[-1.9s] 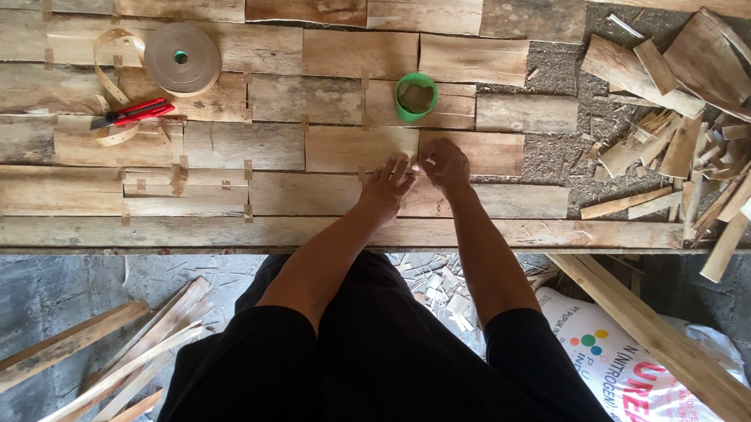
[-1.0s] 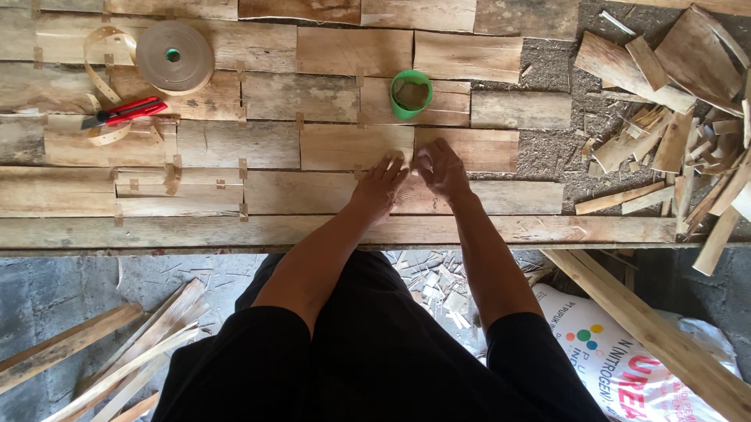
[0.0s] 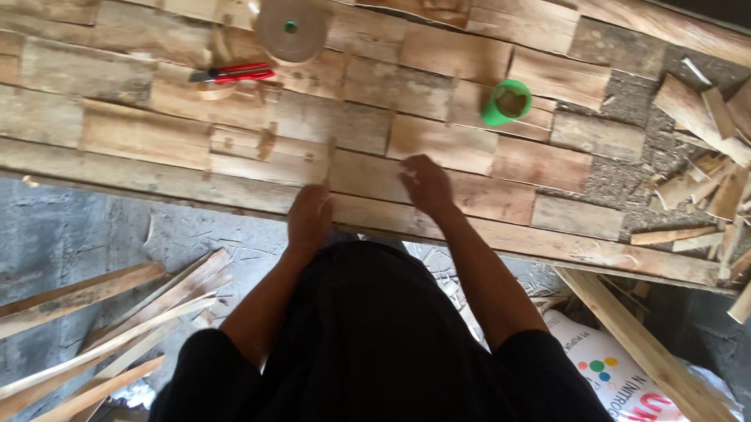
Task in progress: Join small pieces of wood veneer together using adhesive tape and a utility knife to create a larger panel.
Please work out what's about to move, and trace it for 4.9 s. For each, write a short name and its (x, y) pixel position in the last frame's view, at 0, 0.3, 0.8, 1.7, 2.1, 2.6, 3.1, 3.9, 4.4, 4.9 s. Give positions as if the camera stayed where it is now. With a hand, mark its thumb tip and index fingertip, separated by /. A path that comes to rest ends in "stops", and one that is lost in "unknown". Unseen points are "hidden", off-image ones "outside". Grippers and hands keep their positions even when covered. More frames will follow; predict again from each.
short piece of brown paper tape: hidden hidden (268, 145) (304, 174) (400, 163) (519, 135) (523, 107) (524, 112) (537, 115) (536, 115)
left hand: (330, 202)/(326, 192) (275, 210)/(269, 201) (262, 217)/(257, 204) (302, 172)/(304, 175) (397, 153)/(396, 155) (511, 136)/(514, 126) (515, 110)/(498, 100) (517, 107)/(495, 109) (532, 114)/(528, 112) (521, 117)/(521, 109)
right hand: (399, 175)/(404, 165) (305, 180)/(294, 159) (278, 163)/(278, 158) (305, 173)/(310, 165) (409, 159)/(409, 155) (533, 120)/(546, 118) (543, 107)/(563, 95) (546, 112)/(560, 108) (553, 114)/(563, 101) (550, 114)/(567, 96)

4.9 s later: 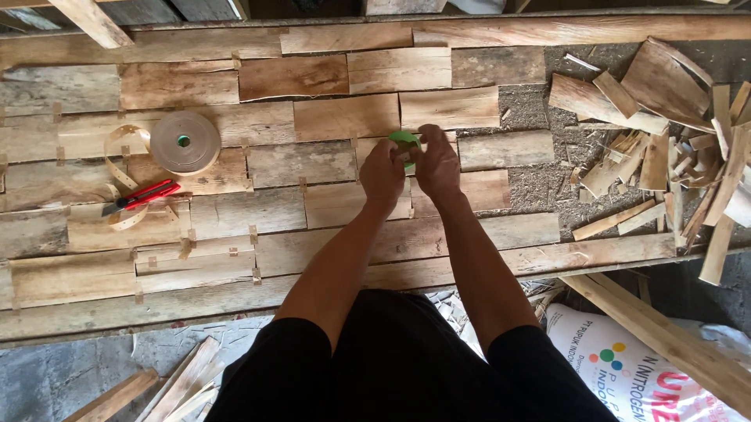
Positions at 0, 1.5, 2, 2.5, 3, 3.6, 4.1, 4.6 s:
green plastic cup with sponge: (405, 149) (406, 142) (524, 89) (531, 92) (529, 104) stops
short piece of brown paper tape: (406, 150) (310, 220) (313, 226) (316, 221) (310, 191) (279, 172) (278, 104) (293, 101)
left hand: (397, 154)/(394, 147) (318, 211)/(305, 205) (323, 217)/(308, 213) (326, 215)/(312, 208) (322, 187)/(308, 176) (294, 171)/(284, 160) (273, 137)/(270, 119) (298, 148)/(289, 125)
right hand: (415, 148)/(422, 129) (395, 154)/(415, 113) (510, 97)/(549, 65) (517, 101)/(552, 71) (354, 165)/(353, 157) (312, 143)/(313, 143) (290, 101)/(293, 99) (305, 100)/(306, 99)

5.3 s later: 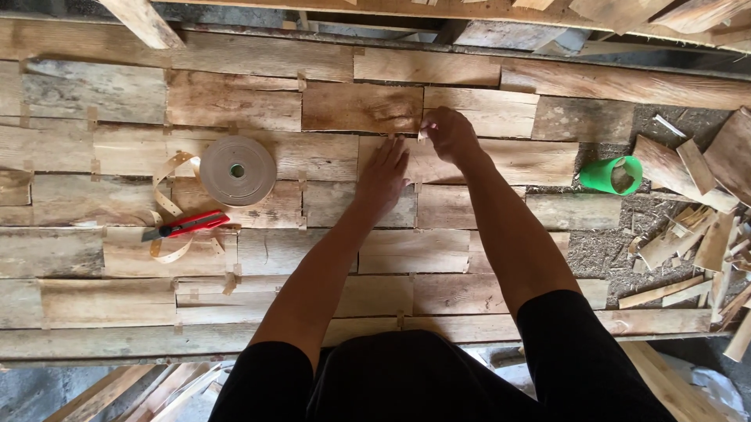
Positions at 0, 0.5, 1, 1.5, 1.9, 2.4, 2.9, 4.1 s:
left hand: (411, 181)/(406, 148) (422, 177)/(420, 145) (418, 173)/(419, 142) (421, 178)/(420, 145) (417, 179)/(419, 147) (402, 198)/(399, 171) (334, 299)/(319, 283) (222, 281)/(224, 282)
right hand: (423, 129)/(424, 132) (422, 125)/(420, 125) (433, 126)/(419, 116) (418, 124)/(430, 108) (418, 134)/(428, 112) (428, 144)/(430, 116) (424, 252)/(424, 237) (401, 335)/(399, 325)

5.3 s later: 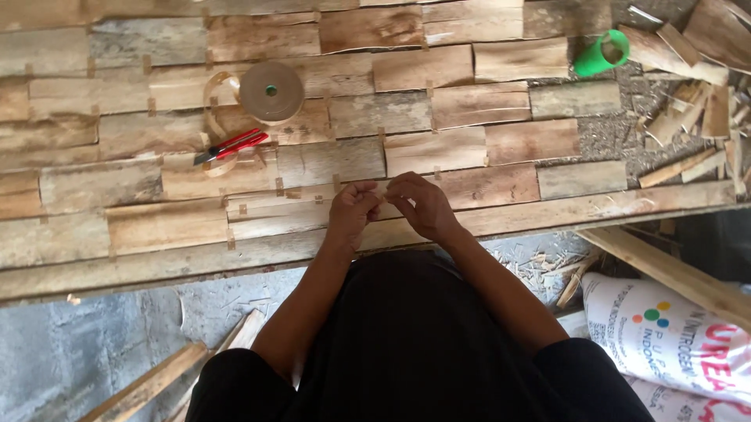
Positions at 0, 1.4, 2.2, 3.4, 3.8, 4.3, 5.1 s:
short piece of brown paper tape: (381, 195) (538, 150) (620, 64) (609, 54) (610, 57) (603, 59) (605, 64)
left hand: (378, 194)/(375, 185) (538, 155)/(534, 157) (589, 103)/(577, 99) (601, 47)/(577, 40) (600, 56)/(594, 56) (594, 62)/(589, 61) (601, 67)/(591, 67)
right hand: (392, 198)/(390, 193) (546, 155)/(547, 152) (612, 59)/(613, 59) (620, 49)/(620, 52) (618, 53)/(619, 51) (622, 51)/(619, 38) (627, 52)/(623, 55)

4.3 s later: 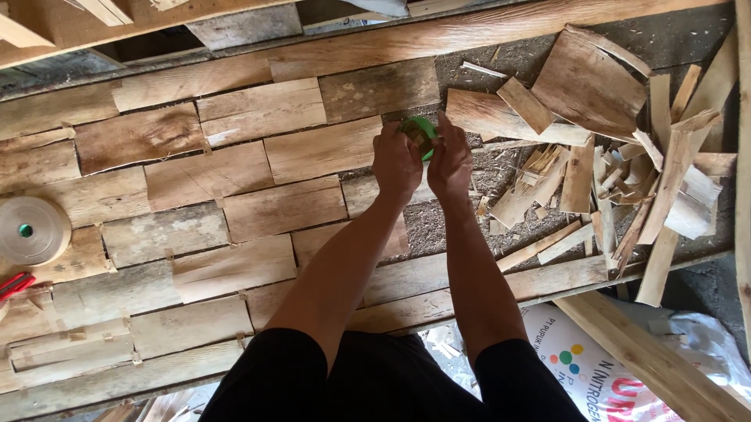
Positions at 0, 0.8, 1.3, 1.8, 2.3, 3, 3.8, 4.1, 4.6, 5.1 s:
short piece of brown paper tape: (422, 141) (414, 156) (358, 219) (294, 193) (276, 151) (263, 127) (256, 134) (256, 141) stops
left hand: (413, 144)/(407, 143) (408, 160)/(399, 160) (350, 221)/(350, 220) (287, 235)/(272, 218) (281, 221)/(264, 199) (299, 187)/(273, 153) (296, 187)/(275, 157) (296, 186)/(271, 155) (295, 190)/(274, 160) (293, 194)/(269, 160)
right hand: (441, 133)/(437, 115) (433, 144)/(436, 141) (363, 212)/(362, 211) (291, 192)/(298, 189) (274, 151)/(278, 149) (259, 120)/(265, 115) (253, 127)/(256, 126) (257, 130)/(259, 125) (254, 122)/(260, 118) (262, 143)/(255, 119)

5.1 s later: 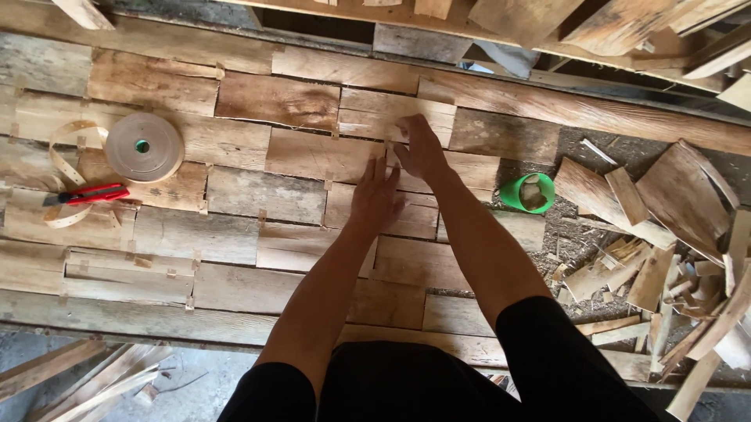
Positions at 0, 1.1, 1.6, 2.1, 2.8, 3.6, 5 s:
short piece of brown paper tape: hidden hidden hidden hidden (105, 240) (173, 242) (132, 284)
left hand: (405, 202)/(396, 166) (307, 340)/(266, 313) outside outside outside outside (89, 317)/(96, 317)
right hand: (394, 149)/(398, 127) (411, 309)/(412, 298) (258, 376)/(252, 359) (146, 295)/(130, 278) (125, 257)/(104, 242) (160, 234)/(170, 227) (134, 301)/(130, 282)

